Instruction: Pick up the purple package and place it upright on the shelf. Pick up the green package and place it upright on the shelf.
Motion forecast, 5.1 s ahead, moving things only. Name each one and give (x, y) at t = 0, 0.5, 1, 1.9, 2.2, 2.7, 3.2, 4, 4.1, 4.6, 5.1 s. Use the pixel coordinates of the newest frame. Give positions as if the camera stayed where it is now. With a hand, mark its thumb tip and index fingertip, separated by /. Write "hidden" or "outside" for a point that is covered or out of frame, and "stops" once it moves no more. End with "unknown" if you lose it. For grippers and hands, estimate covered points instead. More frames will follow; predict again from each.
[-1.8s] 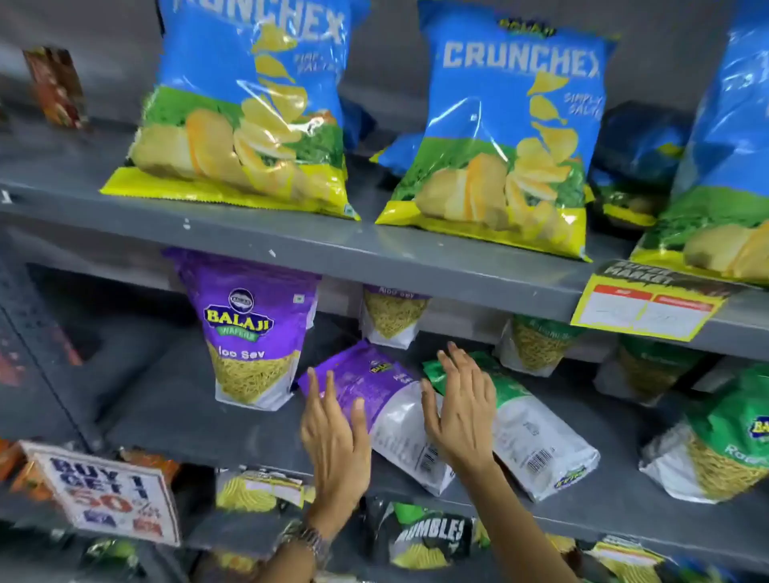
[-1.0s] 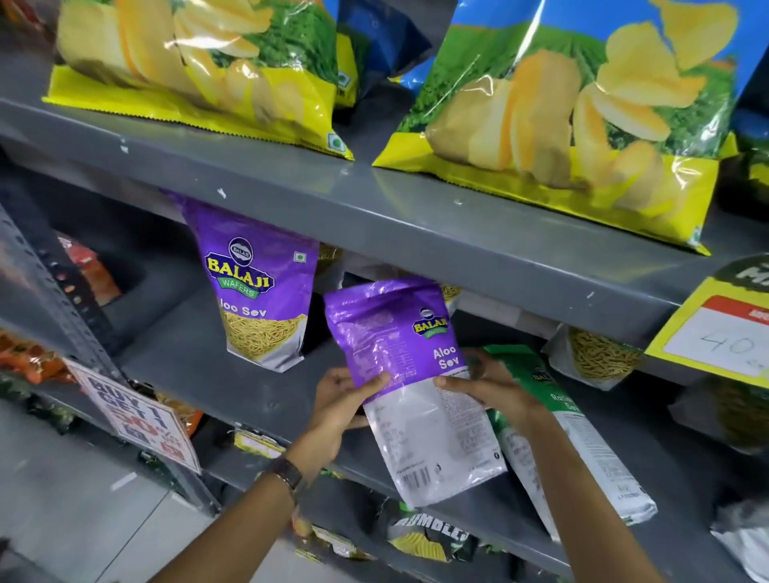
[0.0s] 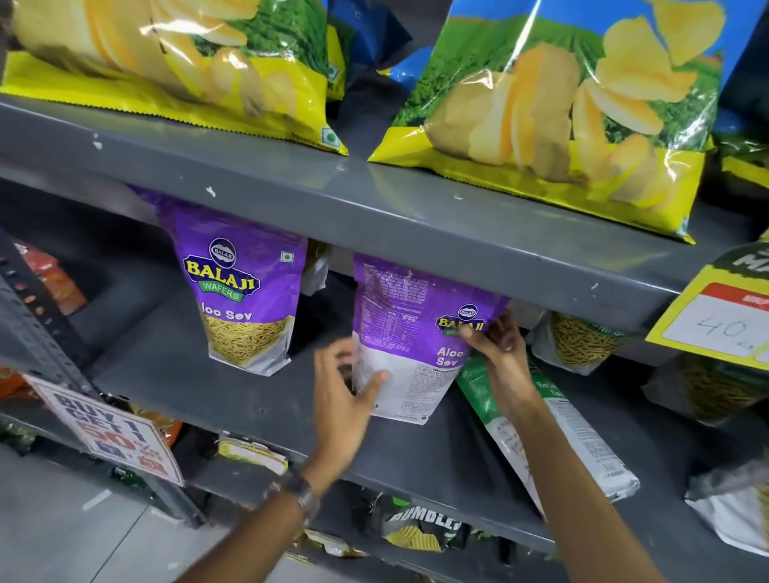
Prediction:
purple Balaji Aloo Sev pouch: (415, 340) (418, 342) (394, 340) (401, 338) (400, 337) (392, 342) stops
green Balaji Ratlami Sev pouch: (555, 427) (555, 427) (555, 427) (555, 427) (555, 427) (533, 426) (594, 423) (641, 418) (640, 417) (686, 432) (639, 420)
left hand: (395, 375)/(361, 341) (450, 421)/(386, 347) (380, 386)/(373, 333) (375, 387)/(363, 337) (366, 386)/(340, 332) (517, 415)/(503, 412) (582, 415)/(539, 385) (603, 434)/(575, 399) (640, 477)/(608, 445) (722, 534)/(616, 416) (649, 462)/(593, 404)
right hand: (456, 334)/(472, 306) (432, 376)/(439, 344) (414, 348)/(467, 310) (403, 359)/(452, 330) (409, 371)/(454, 338) (562, 412)/(567, 422) (615, 454)/(629, 415) (675, 424)/(677, 391) (678, 427)/(675, 395) (740, 465)/(709, 443) (681, 431)/(704, 399)

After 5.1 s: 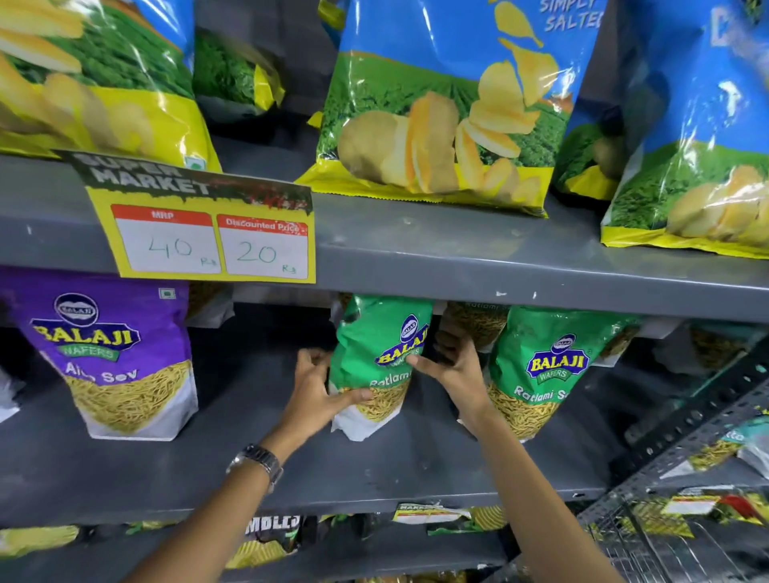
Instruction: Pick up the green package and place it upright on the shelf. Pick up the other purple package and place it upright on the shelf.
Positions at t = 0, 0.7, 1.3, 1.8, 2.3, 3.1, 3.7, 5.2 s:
green Balaji Ratlami Sev pouch: (377, 363) (380, 359) (380, 357) (380, 357) (380, 357) (382, 353) (399, 396) (353, 419)
green Balaji Ratlami Sev pouch: (548, 369) (548, 369) (548, 369) (543, 373) (566, 404) (566, 412) stops
left hand: (374, 397)/(352, 360) (359, 364)/(340, 352) (485, 421)/(467, 391) (510, 362)/(499, 362) (535, 392)/(514, 394) (337, 356)/(318, 349) (343, 410)/(341, 403) (46, 361)/(64, 377)
right hand: (405, 362)/(432, 330) (400, 374)/(418, 354) (596, 391)/(614, 387) (601, 354)/(568, 352) (635, 398)/(601, 391) (434, 360)/(423, 355) (448, 407)/(433, 417) (187, 366)/(183, 363)

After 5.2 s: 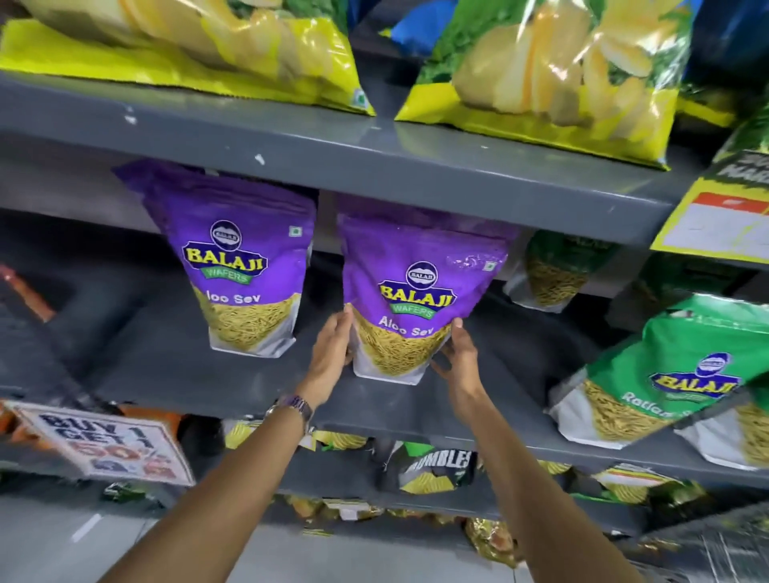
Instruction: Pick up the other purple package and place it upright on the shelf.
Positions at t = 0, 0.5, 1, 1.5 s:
purple Balaji Aloo Sev pouch: (411, 301) (417, 327) stops
purple Balaji Aloo Sev pouch: (234, 264) (234, 264) (234, 264) (254, 270)
left hand: (352, 304)/(363, 319) (348, 340)/(354, 349) (298, 329)/(288, 317) (185, 271)/(205, 285)
right hand: (453, 321)/(436, 317) (462, 352)/(441, 352) (446, 384)/(464, 380) (289, 291)/(291, 285)

